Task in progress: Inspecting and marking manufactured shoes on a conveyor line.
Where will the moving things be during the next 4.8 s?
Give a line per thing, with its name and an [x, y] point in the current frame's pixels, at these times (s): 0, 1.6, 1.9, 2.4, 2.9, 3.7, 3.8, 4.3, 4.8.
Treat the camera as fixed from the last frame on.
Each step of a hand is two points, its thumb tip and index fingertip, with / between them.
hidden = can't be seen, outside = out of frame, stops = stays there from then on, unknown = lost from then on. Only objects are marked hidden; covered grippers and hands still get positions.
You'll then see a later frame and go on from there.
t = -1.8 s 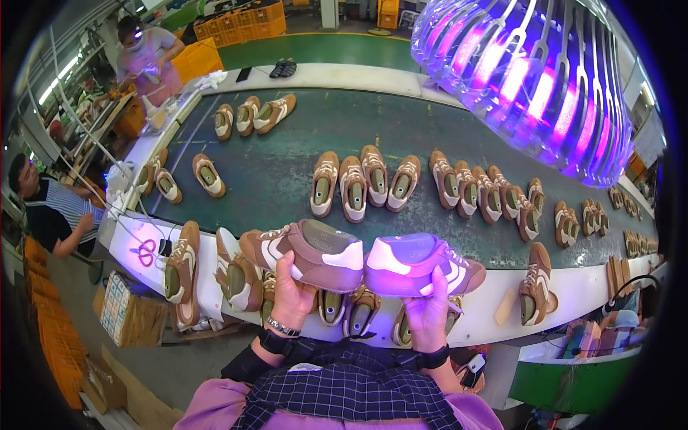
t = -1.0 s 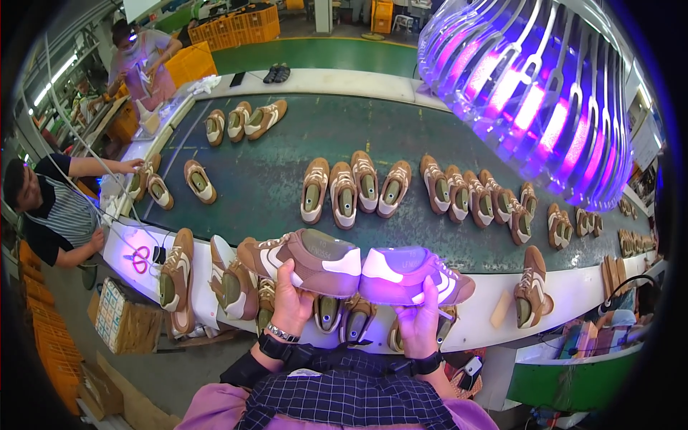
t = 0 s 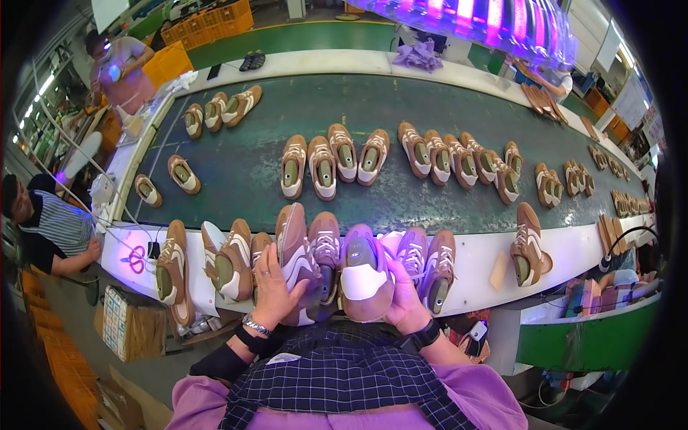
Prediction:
brown sneaker with white trim: [296, 258] [301, 285] stops
brown sneaker with white trim: [364, 274] [349, 231] [407, 286] [422, 293] [403, 304] [349, 237] [360, 247] [415, 235] [415, 244]
brown sneaker with white trim: [172, 263] [172, 263] [172, 263] [172, 263] [177, 262] [265, 227] [276, 243] [292, 234] [288, 233]
left hand: [306, 286]/[274, 246] [354, 268]/[349, 198] [395, 323]/[410, 259] [202, 274]/[184, 274] [175, 287]/[168, 271] [215, 279]/[231, 216] [232, 271]/[275, 231] [264, 226]/[284, 211] [264, 230]/[280, 217]
right hand: [387, 255]/[363, 249] [427, 242]/[411, 246] [389, 264]/[350, 279] [409, 274]/[376, 293] [410, 274]/[375, 291] [358, 272]/[337, 248] [381, 275]/[348, 253] [428, 245]/[419, 227] [420, 253]/[414, 239]

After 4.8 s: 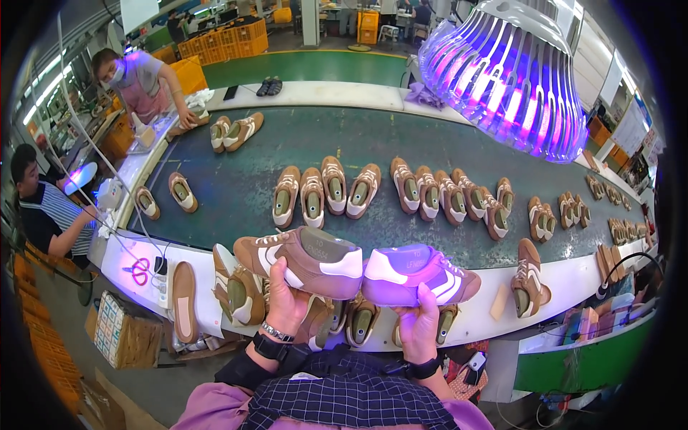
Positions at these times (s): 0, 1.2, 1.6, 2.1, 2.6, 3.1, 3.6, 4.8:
brown sneaker with white trim: [419, 276] [427, 283] [424, 297] [429, 308] [441, 294] [415, 301] [414, 312] [418, 301]
brown sneaker with white trim: [301, 261] [304, 265] [334, 272] [410, 286] [404, 215] stops
thin marking pen: hidden hidden hidden hidden [482, 312] [434, 276] [477, 289] [483, 279]
left hand: [280, 257]/[295, 246] [287, 260]/[301, 250] [328, 271]/[334, 258] [400, 329]/[411, 268] [448, 328]/[440, 262] [406, 330]/[415, 286] [407, 331]/[416, 295] [405, 320]/[423, 279]
right hand: [424, 285]/[419, 272] [427, 294]/[426, 276] [450, 292]/[430, 276] [452, 304]/[427, 294] [480, 318]/[475, 305] [452, 277]/[433, 270] [458, 290]/[453, 290] [456, 281]/[454, 280]

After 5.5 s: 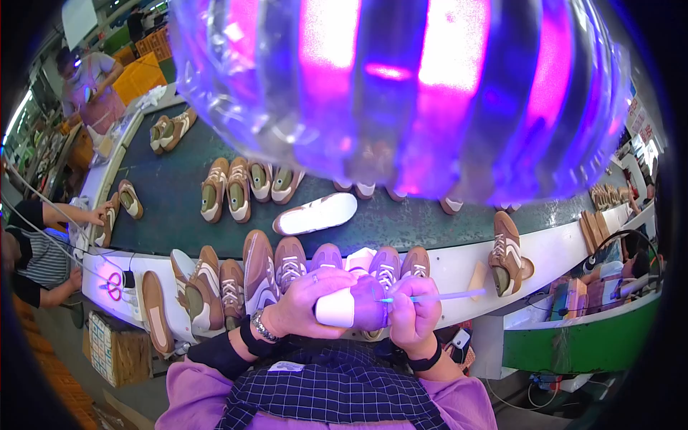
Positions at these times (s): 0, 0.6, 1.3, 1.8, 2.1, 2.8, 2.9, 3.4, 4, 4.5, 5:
brown sneaker with white trim: [353, 304] [355, 304] [357, 304] [358, 303] [360, 302] [362, 299] [361, 298] [368, 303] [374, 301] [401, 297] [414, 300]
thin marking pen: [432, 297] [434, 288] [434, 288] [436, 299] [437, 303] [439, 322] [433, 337] [449, 294] [426, 276] hidden hidden
right hand: [400, 294]/[399, 292] [400, 286]/[399, 284] [402, 286]/[401, 284] [403, 296]/[406, 294] [405, 298]/[408, 296] [398, 317]/[407, 312] [393, 325]/[402, 320] [419, 292]/[419, 292] [449, 273]/[436, 274] [421, 315]/[390, 301] [425, 335]/[407, 310]

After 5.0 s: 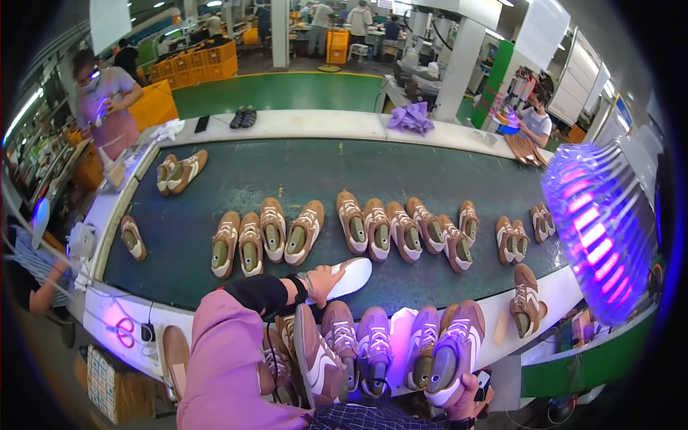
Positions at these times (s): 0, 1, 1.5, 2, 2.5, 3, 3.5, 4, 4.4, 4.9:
brown sneaker with white trim: [456, 353] [474, 313] [468, 322] [469, 322] [472, 324] [444, 318] [331, 161] [278, 167] stops
brown sneaker with white trim: [342, 279] [333, 275] [359, 321] [365, 323] [361, 326] [303, 332] [157, 236] [153, 249] stops
brown sneaker with white trim: [225, 244] [225, 244] [225, 244] [225, 244] [225, 244] [225, 244] [225, 244] [220, 244] [194, 253] [212, 335]
left hand: [319, 308]/[342, 270] [317, 282]/[335, 266] [353, 327]/[361, 309] [358, 329]/[365, 312] [361, 335]/[360, 317] [277, 329]/[301, 312] [134, 266]/[136, 267] [224, 261]/[205, 249] [189, 269]/[186, 258] [209, 333]/[188, 313]
right hand: [468, 380]/[448, 361] [481, 335]/[463, 315] [475, 338]/[458, 323] [476, 336]/[458, 326] [470, 339]/[458, 325] [469, 335]/[430, 328] [327, 170]/[311, 177] [316, 253]/[315, 253] stops

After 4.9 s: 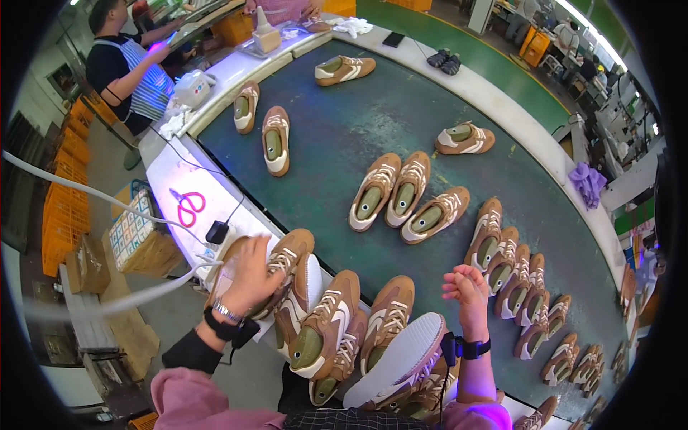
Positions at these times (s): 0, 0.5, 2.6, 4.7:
brown sneaker with white trim: [282, 269] [265, 265] stops
brown sneaker with white trim: [374, 191] [374, 184] [229, 255] [229, 255]
brown sneaker with white trim: [409, 188] [409, 188] [429, 238] [482, 429]
brown sneaker with white trim: [435, 214] [435, 214] [455, 240] outside
brown sneaker with white trim: outside outside outside [532, 415]
left hand: [282, 271]/[272, 237] [370, 206]/[355, 188] [432, 253]/[425, 236] [274, 318]/[263, 304]
right hand: [459, 275]/[457, 270] [477, 306]/[475, 302] [462, 263]/[462, 257] [531, 419]/[529, 419]

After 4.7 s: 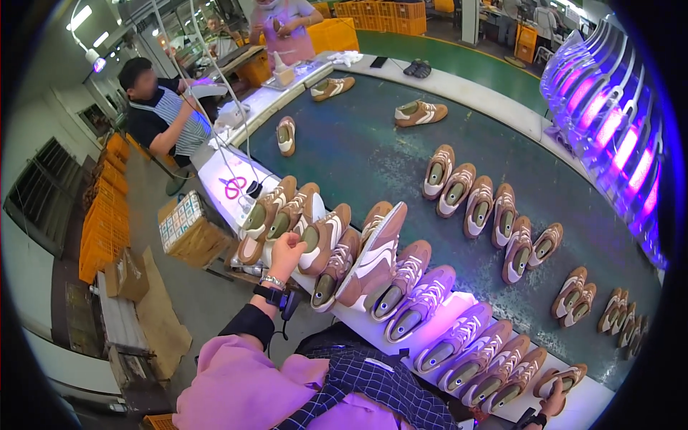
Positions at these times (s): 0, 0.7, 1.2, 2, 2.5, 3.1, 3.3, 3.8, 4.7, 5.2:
brown sneaker with white trim: [373, 258] [373, 258] [373, 258] [373, 258] [373, 258] [373, 258] [377, 247] [376, 253] [369, 229] [378, 226]
brown sneaker with white trim: [560, 382] [559, 404] [576, 412] [561, 274] [490, 259] [436, 262] [447, 276] [440, 285] [492, 291] [479, 296]
brown sneaker with white trim: [313, 215] [313, 215] [313, 215] [312, 236] [316, 233] [301, 231] stops
left hand: [305, 241]/[298, 236] [298, 252]/[296, 257] [324, 295]/[321, 293] [324, 260]/[310, 258] [313, 259]/[314, 256] [301, 255]/[293, 229] [367, 282]/[365, 249] [351, 266]/[380, 256] [355, 213]/[377, 207] [363, 215]/[382, 213]
right hand: [558, 383]/[557, 387] [567, 366]/[561, 364] [558, 384]/[552, 380] [525, 294]/[519, 289] [471, 287]/[471, 277] [418, 304]/[443, 263] [434, 326]/[457, 281] [415, 339]/[455, 305] [504, 304]/[504, 283] [487, 305]/[482, 296]

